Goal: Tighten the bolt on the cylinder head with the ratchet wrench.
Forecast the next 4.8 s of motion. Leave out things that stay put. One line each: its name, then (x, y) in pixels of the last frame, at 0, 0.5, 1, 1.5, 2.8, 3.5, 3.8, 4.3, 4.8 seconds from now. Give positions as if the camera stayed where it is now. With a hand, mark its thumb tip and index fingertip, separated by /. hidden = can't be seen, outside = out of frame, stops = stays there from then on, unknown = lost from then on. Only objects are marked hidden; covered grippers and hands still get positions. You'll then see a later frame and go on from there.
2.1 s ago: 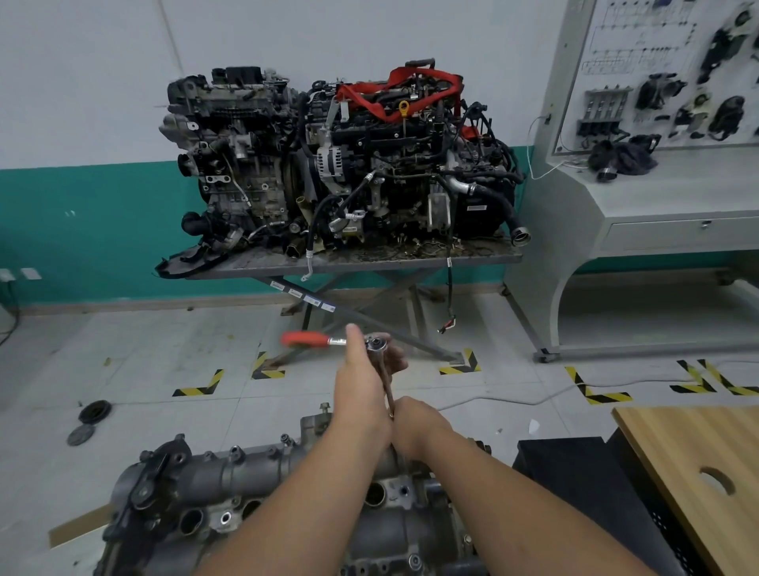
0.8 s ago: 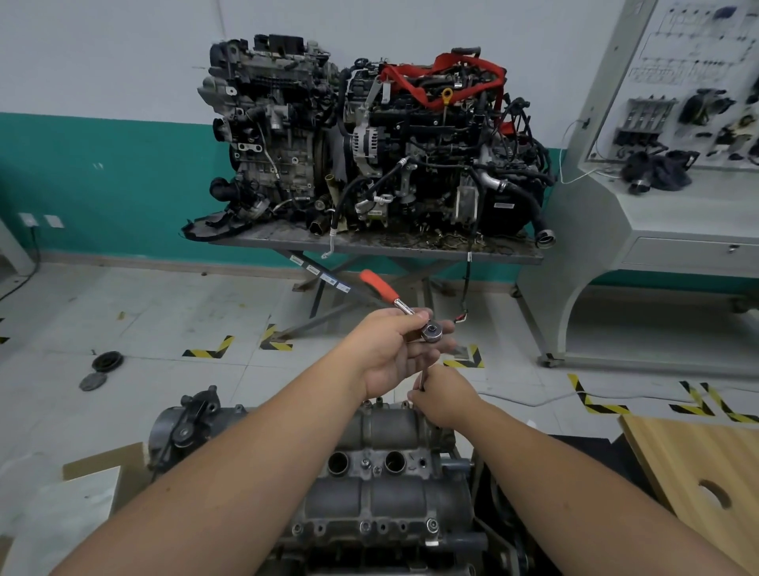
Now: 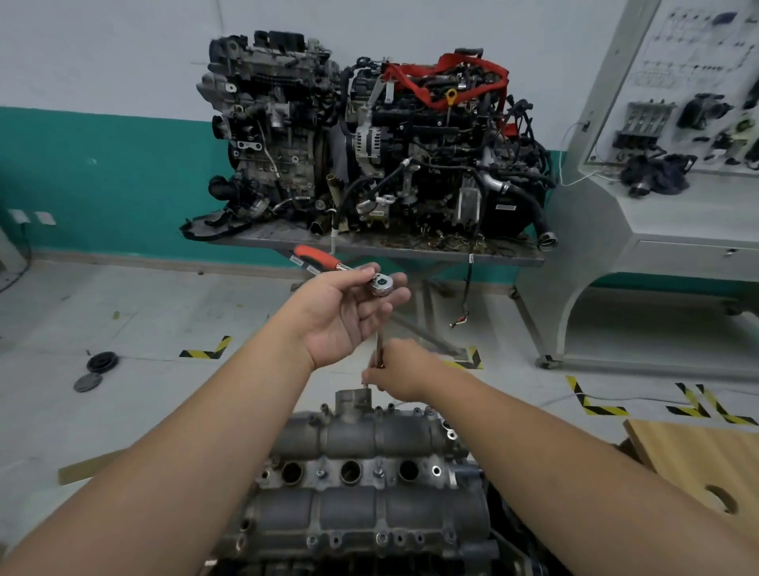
red-handled ratchet wrench with extension: (345, 270) (269, 286) (283, 303) (292, 309) (309, 301) (349, 363) (301, 354) (328, 303) (315, 362)
left hand: (377, 272)/(381, 267) (296, 285)/(301, 282) (307, 304)/(309, 300) (312, 319)/(317, 307) (326, 317)/(329, 316) (367, 357)/(341, 328) (328, 346)/(347, 343) (328, 405)/(319, 416) (327, 404)/(322, 398)
right hand: (365, 372)/(381, 382) (305, 385)/(329, 388) (310, 395)/(321, 399) (319, 400)/(320, 403) (316, 400)/(320, 405) (358, 350)/(334, 325) (324, 352)/(281, 330) (296, 318)/(294, 322) (286, 329)/(280, 325)

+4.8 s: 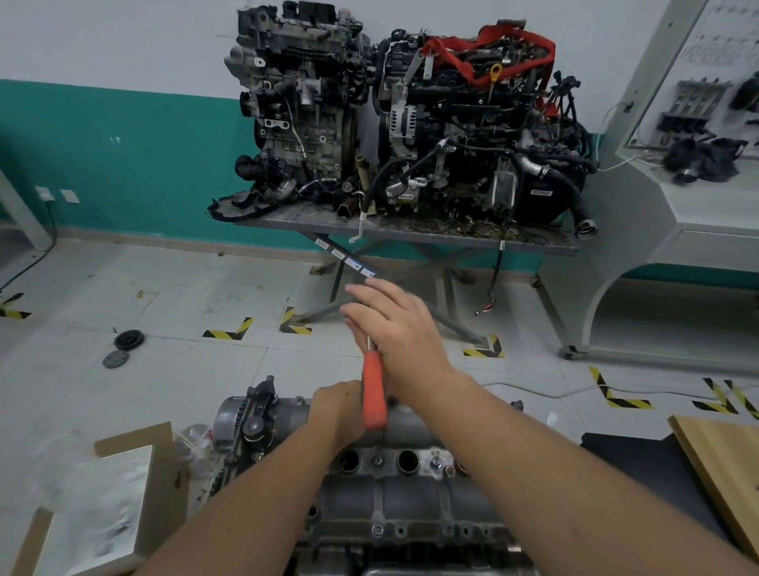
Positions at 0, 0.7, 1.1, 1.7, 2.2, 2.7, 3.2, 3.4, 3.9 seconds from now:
red-handled ratchet wrench with extension: (372, 349) (363, 289) (407, 325) (345, 329) (422, 312) (337, 332) (378, 291) (420, 312) (333, 337)
left hand: (378, 392)/(371, 386) (382, 391)/(373, 395) (380, 389)/(366, 402) (380, 390)/(370, 395) (378, 389)/(369, 396) (378, 387)/(368, 392) (378, 390)/(371, 392) (378, 389)/(366, 399) (378, 389)/(368, 389)
right hand: (354, 316)/(347, 311) (362, 301)/(354, 320) (363, 301)/(355, 281) (350, 324)/(354, 305) (383, 292)/(388, 295) (339, 329)/(353, 311) (361, 303)/(356, 317) (383, 292)/(378, 291) (336, 337)/(334, 300)

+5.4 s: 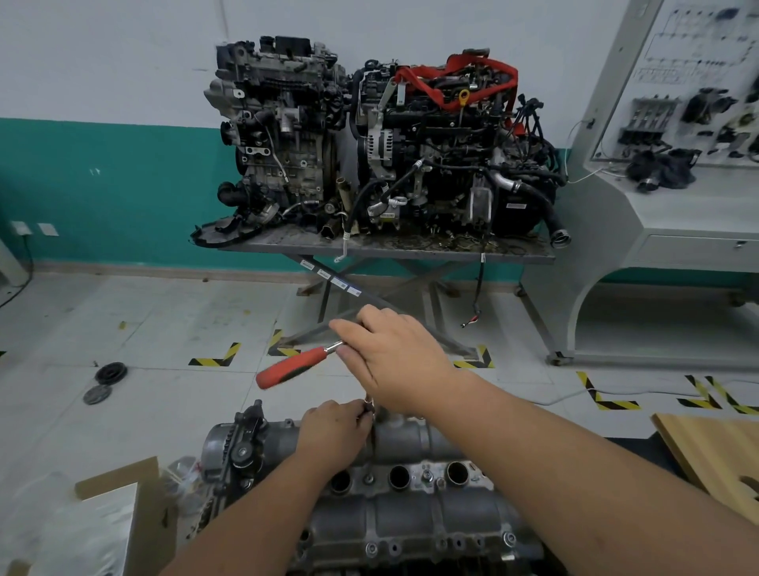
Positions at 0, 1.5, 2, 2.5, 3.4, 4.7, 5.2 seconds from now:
red-handled ratchet wrench with extension: (332, 348) (333, 333) (383, 351) (332, 335) (399, 335) (415, 332) (348, 346)
right hand: (340, 343)/(335, 323) (337, 329)/(350, 336) (354, 320)/(340, 307) (338, 333)/(336, 305) (359, 312)/(348, 309) (374, 306)/(367, 305) (351, 346)/(350, 319)

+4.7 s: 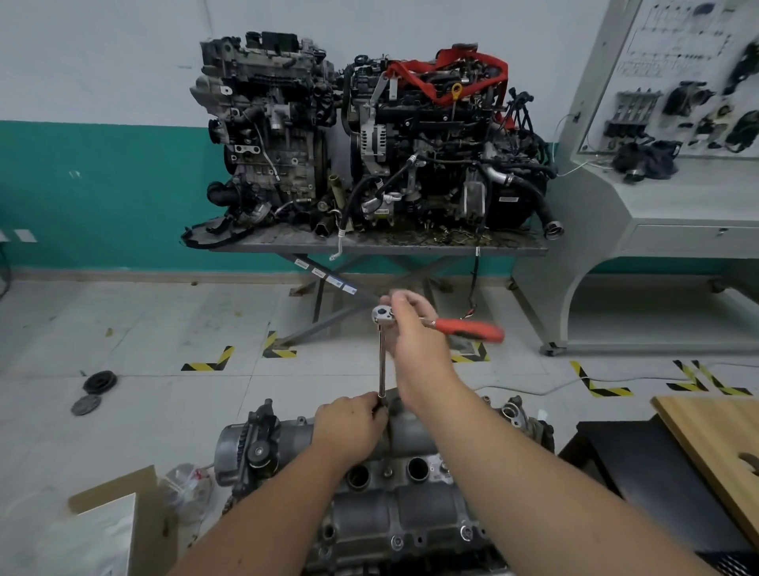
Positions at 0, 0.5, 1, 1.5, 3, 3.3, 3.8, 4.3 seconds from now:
red-handled ratchet wrench with extension: (428, 323) (362, 339) (359, 305) (377, 360) (366, 354) (338, 343) (338, 319) (428, 316)
right hand: (390, 297)/(383, 295) (371, 337)/(365, 311) (365, 308)/(364, 326) (378, 333)/(363, 314) (375, 338)/(357, 318) (344, 340)/(340, 303) (346, 316)/(355, 331) (387, 297)/(389, 307)

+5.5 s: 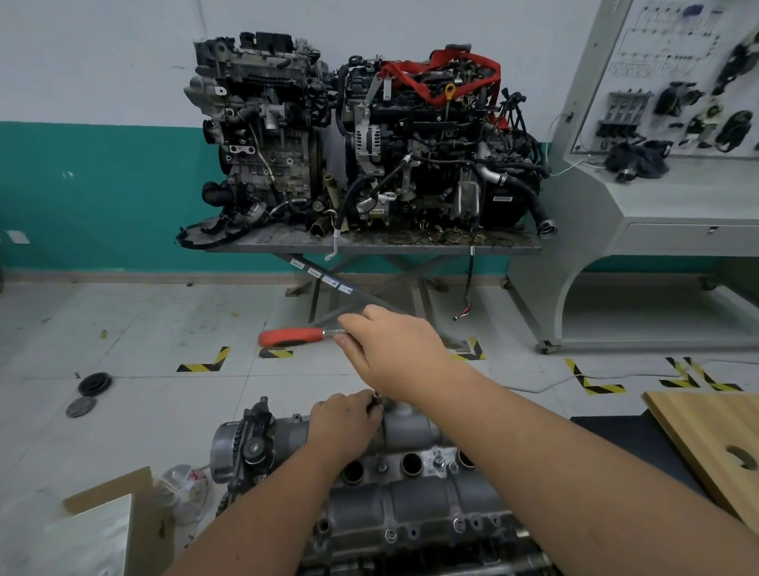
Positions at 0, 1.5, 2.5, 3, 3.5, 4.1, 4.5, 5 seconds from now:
red-handled ratchet wrench with extension: (330, 335) (372, 305) (393, 349) (368, 300) (379, 297) (336, 314) (356, 300) (358, 311)
right hand: (335, 328)/(345, 324) (358, 317)/(354, 323) (367, 319)/(358, 301) (359, 321)/(358, 329) (360, 299)/(357, 303) (331, 318)/(334, 336) (349, 298)/(355, 314) (371, 316)/(347, 322)

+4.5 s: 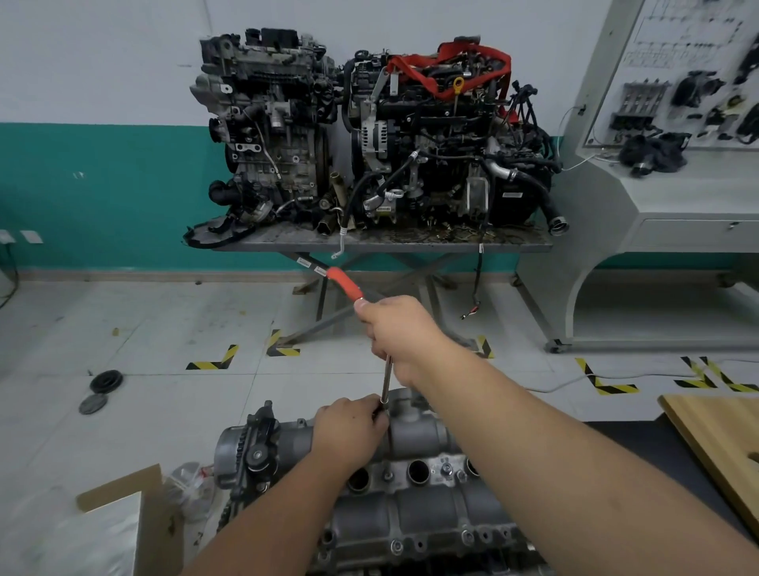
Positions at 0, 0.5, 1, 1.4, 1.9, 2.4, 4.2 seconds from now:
red-handled ratchet wrench with extension: (361, 303) (363, 314) (357, 309) (406, 307) (420, 316) (381, 363) (339, 322)
left hand: (381, 404)/(374, 407) (382, 405)/(373, 408) (382, 405)/(376, 406) (381, 406)/(375, 404) (381, 406)/(373, 405) (406, 416)/(381, 371) (369, 305)/(387, 319)
right hand: (354, 302)/(359, 319) (376, 321)/(351, 327) (364, 326)/(359, 330) (369, 327)/(388, 315) (388, 314)/(379, 308) (392, 355)/(370, 338) (376, 389)/(390, 401)

